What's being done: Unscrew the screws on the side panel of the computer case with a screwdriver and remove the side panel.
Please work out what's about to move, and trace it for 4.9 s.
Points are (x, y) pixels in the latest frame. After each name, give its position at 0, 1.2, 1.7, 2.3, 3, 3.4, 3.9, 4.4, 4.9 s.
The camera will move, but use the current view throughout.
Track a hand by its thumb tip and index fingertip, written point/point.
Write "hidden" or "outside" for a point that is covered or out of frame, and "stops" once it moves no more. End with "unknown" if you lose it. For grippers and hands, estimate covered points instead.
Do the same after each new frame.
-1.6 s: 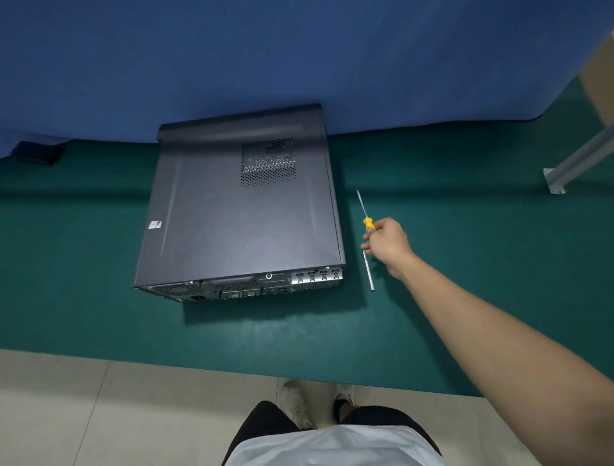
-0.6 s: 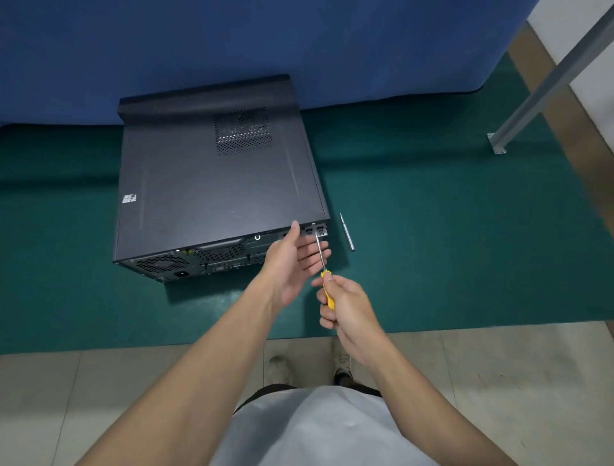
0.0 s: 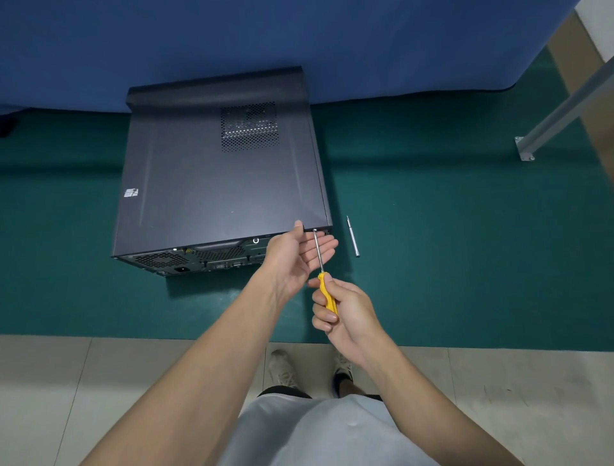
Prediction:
left hand: (301, 224)/(325, 237) (324, 250)/(327, 240) (323, 246)/(317, 239) stops
right hand: (321, 276)/(310, 285) (324, 274)/(311, 288) (319, 285)/(313, 292) (310, 298)/(300, 299) (317, 302)/(322, 291) (320, 302)/(325, 293) (315, 297)/(319, 290) (321, 285)/(315, 290) (319, 285)/(310, 290)

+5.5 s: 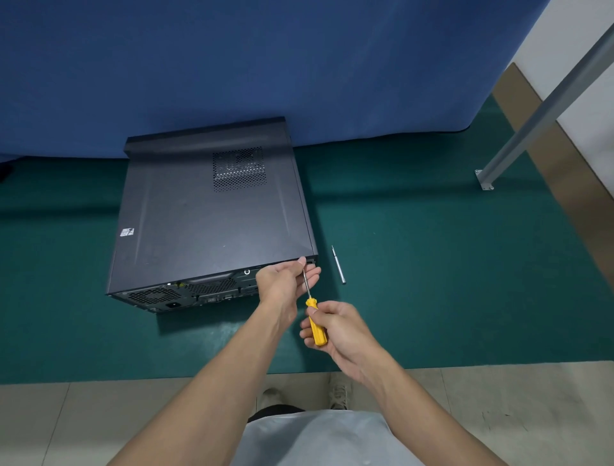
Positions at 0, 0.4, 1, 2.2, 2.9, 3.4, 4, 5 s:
yellow-handled screwdriver: (312, 303) (373, 290) (388, 234) (347, 221) (222, 298) (173, 331) (169, 331) (174, 327)
small silver screw: (303, 261) hidden hidden (363, 201) stops
left hand: (305, 262)/(307, 265) (317, 263)/(322, 266) (325, 224)/(319, 209) (293, 224)/(284, 210) (163, 272)/(152, 293) (168, 275)/(178, 292) (169, 275)/(178, 288) (181, 297)/(178, 293)
right hand: (306, 310)/(302, 312) (343, 288)/(359, 302) (367, 239)/(367, 240) (339, 222)/(343, 226) (215, 297)/(211, 317) (173, 325)/(160, 341) (172, 326)/(154, 340) (164, 322)/(163, 340)

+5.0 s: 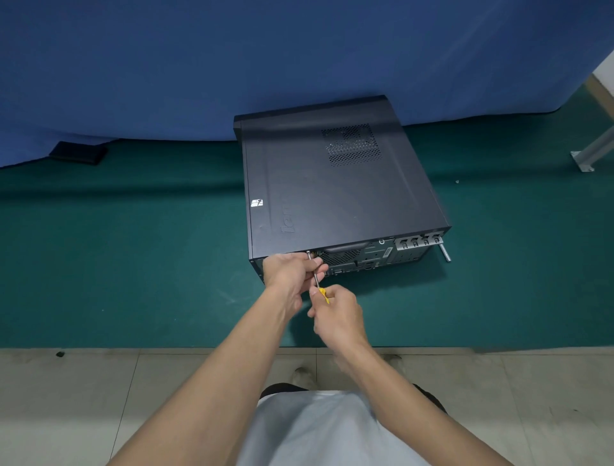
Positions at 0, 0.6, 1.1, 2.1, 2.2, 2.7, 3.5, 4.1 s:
left hand: (321, 264)/(316, 259) (310, 263)/(310, 258) (312, 265)/(310, 257) (311, 268)/(311, 256) (313, 266)/(312, 257) (316, 264)/(310, 259) (311, 263)/(314, 259) (311, 255)/(314, 258)
right hand: (312, 285)/(310, 302) (315, 303)/(314, 307) (314, 309)/(316, 307) (317, 312)/(308, 307) (317, 314)/(314, 302) (315, 314)/(316, 307) (315, 313)/(316, 308) (316, 308)/(317, 303)

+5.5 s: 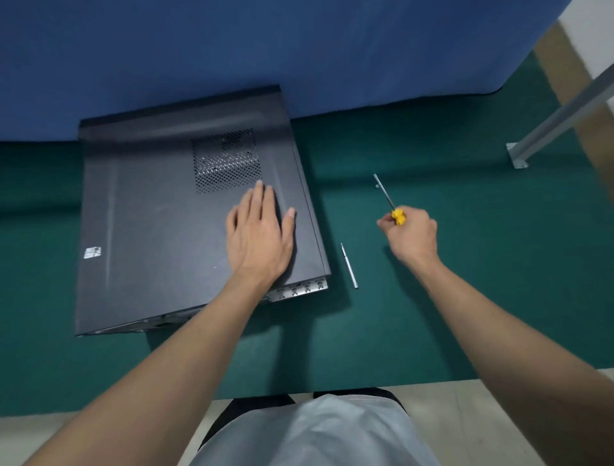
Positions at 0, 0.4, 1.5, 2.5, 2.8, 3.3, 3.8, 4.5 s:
yellow-handled screwdriver: (397, 213) (370, 180) (335, 326) (312, 338) (311, 339) (309, 333) (312, 339) (311, 340)
left hand: (290, 208)/(268, 185) (287, 208)/(261, 185) (283, 278)/(266, 294) (280, 274)/(303, 290) (279, 275)/(302, 292) (279, 275)/(302, 292) (308, 300)/(305, 294) (305, 295)/(307, 294)
right hand: (382, 220)/(382, 225) (369, 187)/(369, 189) (326, 326)/(323, 335) (310, 330)/(296, 344) (311, 329)/(297, 346) (311, 323)/(303, 351) (312, 336)/(293, 356) (304, 353)/(299, 355)

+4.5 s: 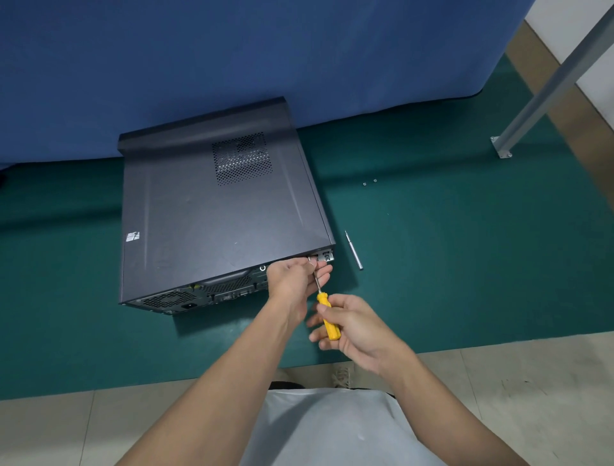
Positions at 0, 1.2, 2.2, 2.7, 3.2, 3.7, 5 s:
yellow-handled screwdriver: (322, 298) (326, 297) (325, 299) (320, 300) (332, 301) (376, 252) (356, 189)
left hand: (315, 264)/(317, 263) (316, 267)/(316, 263) (315, 265)/(316, 261) (314, 264)/(316, 262) (312, 261)/(312, 262) (345, 249)/(346, 252) (290, 184)/(266, 169)
right hand: (316, 309)/(312, 311) (317, 304)/(319, 313) (320, 296)/(314, 308) (318, 298)/(311, 308) (325, 304)/(334, 303) (350, 245)/(353, 251) (349, 184)/(357, 182)

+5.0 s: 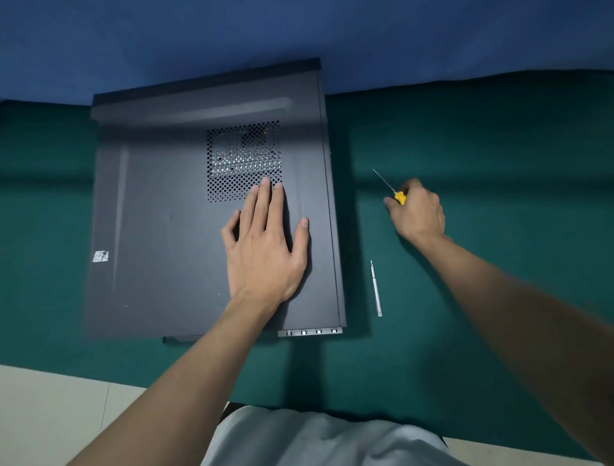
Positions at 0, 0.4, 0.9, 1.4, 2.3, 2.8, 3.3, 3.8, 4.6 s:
yellow-handled screwdriver: (399, 196) (385, 265) (388, 271) (392, 277) stops
dark gray computer side panel: (213, 207) (213, 207) (213, 207) (213, 207) (220, 204) (223, 203) (200, 203) (283, 190) (590, 281)
left hand: (300, 220)/(273, 185) (299, 220)/(273, 186) (263, 269)/(255, 229) (185, 342)/(168, 290) (152, 318)/(140, 280) (161, 329)/(146, 284) (73, 321)/(75, 292) (125, 357)/(154, 333) (369, 311)/(345, 257)
right hand: (390, 198)/(403, 194) (393, 270)/(392, 260) (351, 275)/(344, 277) (205, 333)/(217, 334) (185, 320)/(201, 322) (187, 326)/(212, 326) (118, 337)/(159, 305) (242, 401)/(220, 399) outside

